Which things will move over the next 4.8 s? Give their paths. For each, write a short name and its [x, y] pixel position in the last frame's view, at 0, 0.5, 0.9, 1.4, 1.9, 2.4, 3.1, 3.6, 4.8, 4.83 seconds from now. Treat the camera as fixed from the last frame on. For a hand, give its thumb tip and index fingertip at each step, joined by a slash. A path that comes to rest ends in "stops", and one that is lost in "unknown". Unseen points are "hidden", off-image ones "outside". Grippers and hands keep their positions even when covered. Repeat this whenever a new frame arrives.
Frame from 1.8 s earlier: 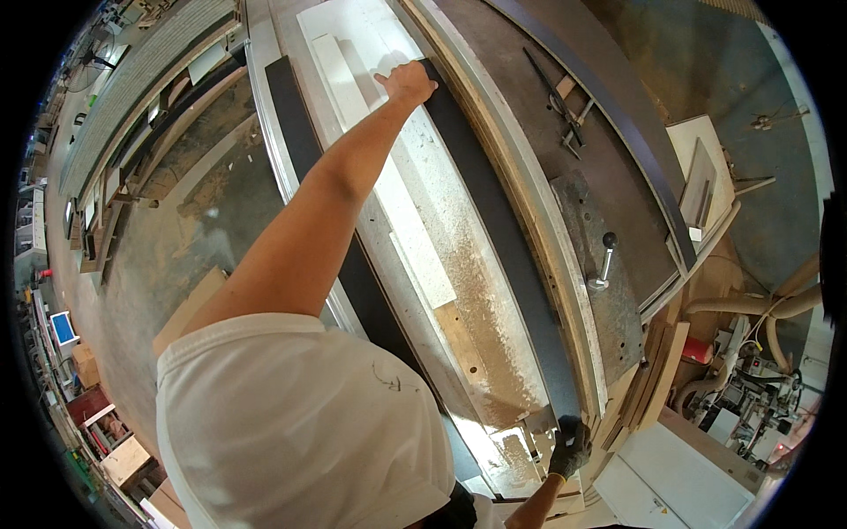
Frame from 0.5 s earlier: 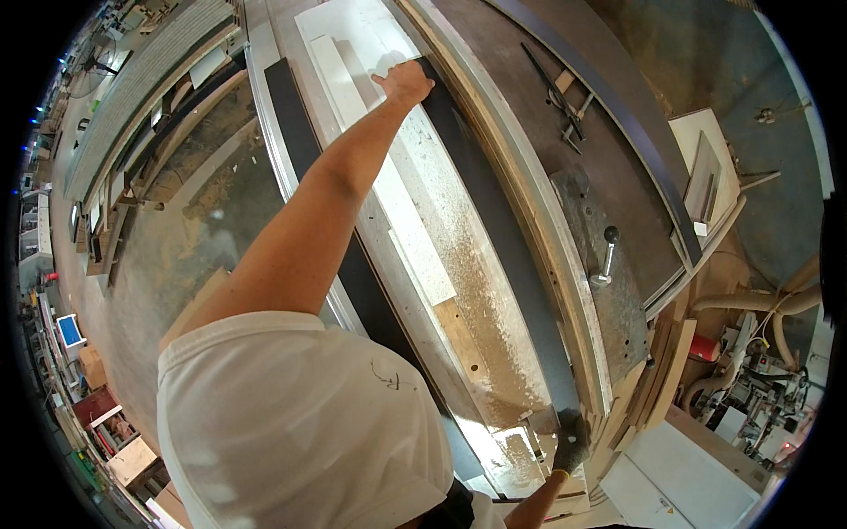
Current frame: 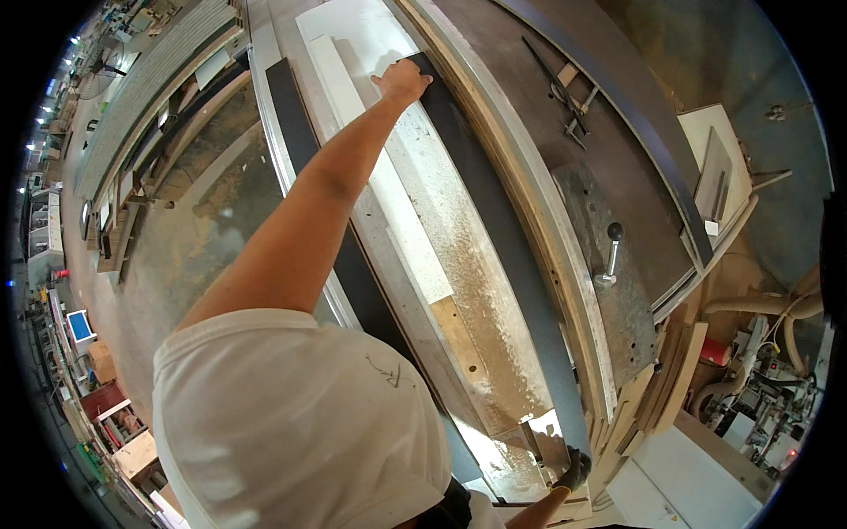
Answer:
long black laminated board: [502, 222] [501, 212] [488, 190] [478, 176] [489, 181] [498, 195] [486, 186] [469, 154] [442, 106] [443, 104]
left hand: [431, 80]/[418, 77] [426, 71]/[411, 70] [411, 52]/[400, 53] [398, 34]/[387, 28] [412, 82]/[396, 75] [467, 175]/[450, 153] [451, 141]/[436, 126] [433, 108]/[418, 96] [411, 67]/[399, 60] [411, 67]/[399, 59]
right hand: [579, 452]/[579, 453] [578, 446]/[580, 447] [576, 436]/[578, 436] [574, 419]/[568, 415] [573, 427]/[574, 420] [577, 427]/[582, 422] [582, 413]/[578, 411] [575, 393]/[574, 388] [559, 350]/[557, 346] [559, 349]/[557, 345]

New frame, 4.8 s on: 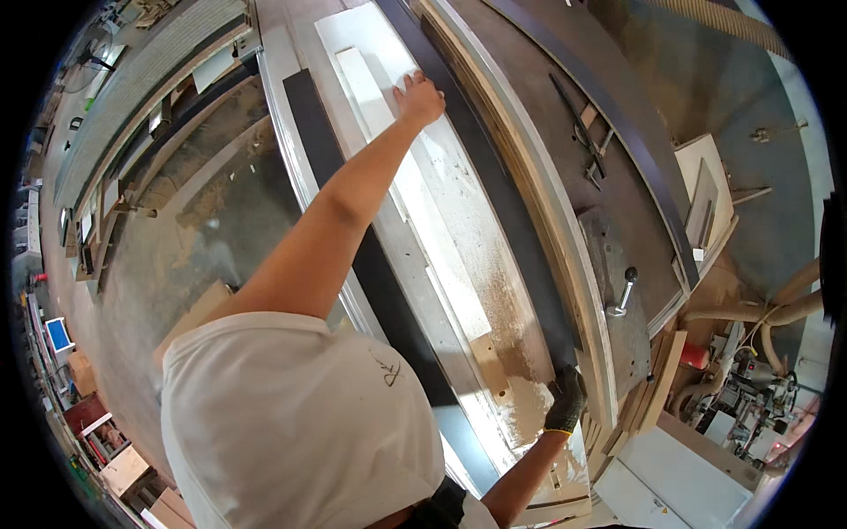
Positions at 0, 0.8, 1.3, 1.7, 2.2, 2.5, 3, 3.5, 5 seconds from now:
long black laminated board: [478, 140] [492, 156] [477, 141] [471, 127] [464, 115] [459, 104] [454, 93] [449, 90] [450, 75]
left hand: [439, 93]/[426, 83] [487, 184]/[470, 159] [476, 170]/[459, 149] [464, 143]/[447, 125] [447, 112]/[434, 99] [443, 102]/[428, 88] [432, 88]/[421, 77] [431, 84]/[420, 74] [435, 76]/[421, 60]
right hand: [574, 370]/[571, 365] [570, 367]/[569, 361] [573, 355]/[566, 352] [566, 333]/[561, 330] [559, 303]/[552, 303] [552, 291]/[548, 286] [545, 268]/[540, 266] [543, 266]/[540, 262] [573, 255]/[565, 257]

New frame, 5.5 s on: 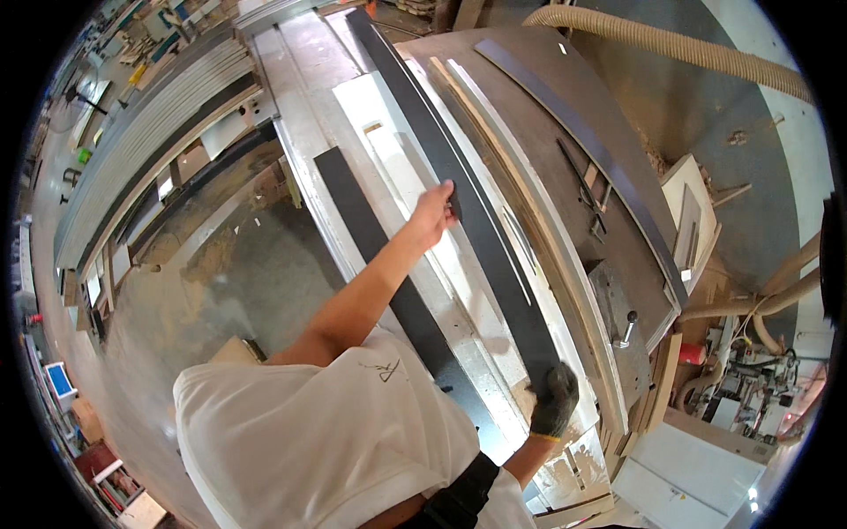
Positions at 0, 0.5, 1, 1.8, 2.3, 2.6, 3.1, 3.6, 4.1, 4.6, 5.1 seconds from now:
long black laminated board: [462, 183] [436, 258] [461, 331] [368, 347] [339, 303] [328, 292] [276, 293] [345, 343] [276, 280] [264, 271] [301, 290]
thin offcut strip: hidden hidden hidden [413, 306] [388, 292] [395, 324] [492, 518] [400, 278] [482, 441] outside outside
left hand: [449, 182]/[457, 191] [420, 188]/[449, 201] [466, 332]/[488, 326] [382, 358]/[396, 365] [360, 324]/[364, 317] [347, 312]/[349, 303] [279, 292]/[290, 285] [364, 373]/[359, 356] [292, 285]/[285, 276] [260, 254]/[275, 250] [281, 272]/[287, 263]
right hand: [557, 376]/[561, 361] [519, 492]/[529, 483] [485, 453]/[504, 436] [379, 424]/[385, 420] [371, 415]/[371, 418] [397, 425]/[392, 425] outside [353, 419]/[379, 403] [471, 519]/[486, 521] outside outside

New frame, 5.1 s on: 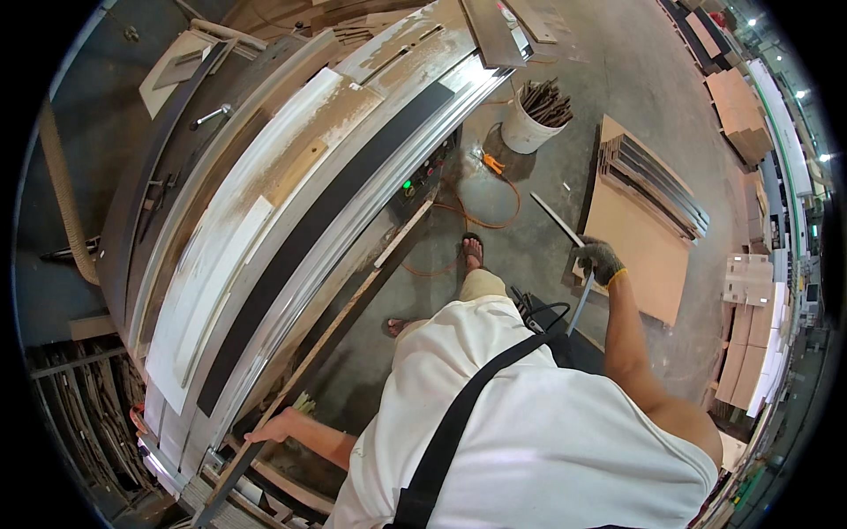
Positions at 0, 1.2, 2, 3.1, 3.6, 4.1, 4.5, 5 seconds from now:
long black laminated board: [271, 411] [435, 299] [450, 317] [456, 435] [413, 517] outside outside outside
thin offcut strip: [580, 245] [580, 123] [562, 238] stops
left hand: [245, 432]/[261, 424] [411, 386]/[410, 389] [444, 403]/[425, 398] [411, 450]/[402, 427] [406, 494]/[389, 478] outside/[366, 528] outside outside
right hand: [577, 251]/[577, 249] [591, 92]/[591, 88] [599, 73]/[595, 85] [503, 127]/[484, 136] [336, 206]/[324, 219] [207, 368]/[207, 362] [267, 407]/[266, 404] [323, 412]/[326, 403]

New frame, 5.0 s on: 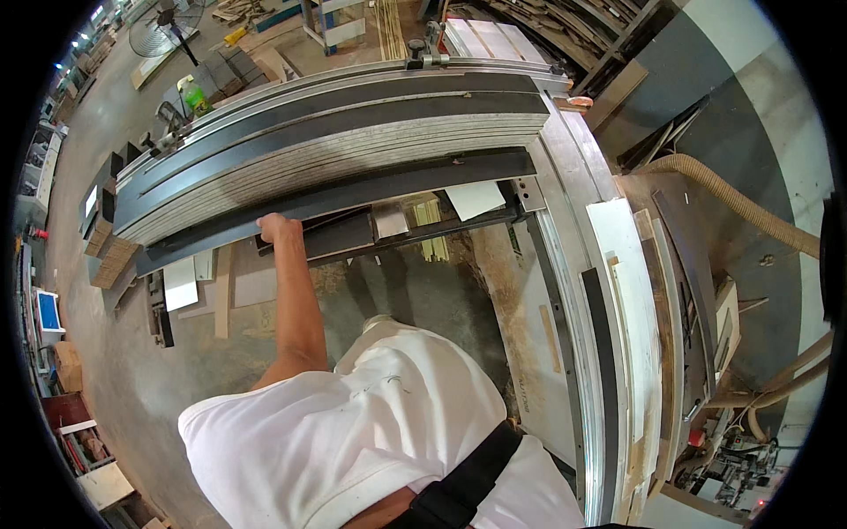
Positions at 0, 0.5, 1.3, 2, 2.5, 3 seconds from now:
long black laminated board: [331, 198] [340, 192] [371, 187] [529, 330] stops
left hand: [263, 214]/[269, 225] [281, 213]/[278, 216] [281, 191]/[278, 197] [575, 410]/[571, 399] [610, 458]/[614, 449] [583, 524]/[584, 521]
right hand: [497, 380]/[496, 380] [490, 391]/[487, 392] [472, 440]/[465, 441] [455, 512]/[452, 510] [430, 498]/[431, 499] [446, 512]/[442, 509]

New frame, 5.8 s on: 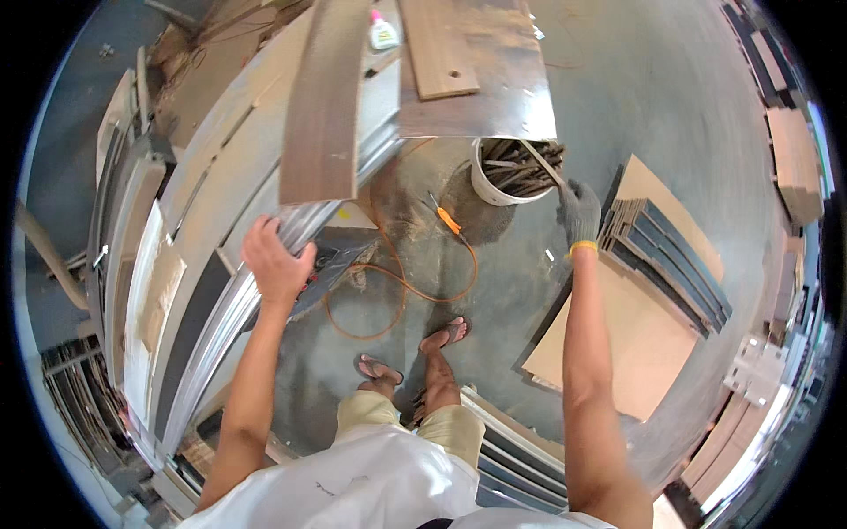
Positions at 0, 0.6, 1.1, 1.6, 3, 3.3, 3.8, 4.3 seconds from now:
long black laminated board: [185, 337] [185, 337] [185, 337] [185, 337] [175, 359] [166, 364] [169, 357] [173, 366]
left hand: [305, 244]/[276, 219] [325, 240]/[293, 213] [325, 357]/[305, 336] [267, 421]/[268, 420] [157, 390]/[154, 372] [156, 398]/[149, 372] stops
right hand: [564, 185]/[569, 186] [508, 341]/[516, 334] [488, 402]/[496, 394] [299, 368]/[302, 344] [175, 300]/[187, 292] [140, 287]/[151, 273] [145, 253]/[148, 237] [168, 285]/[179, 271]

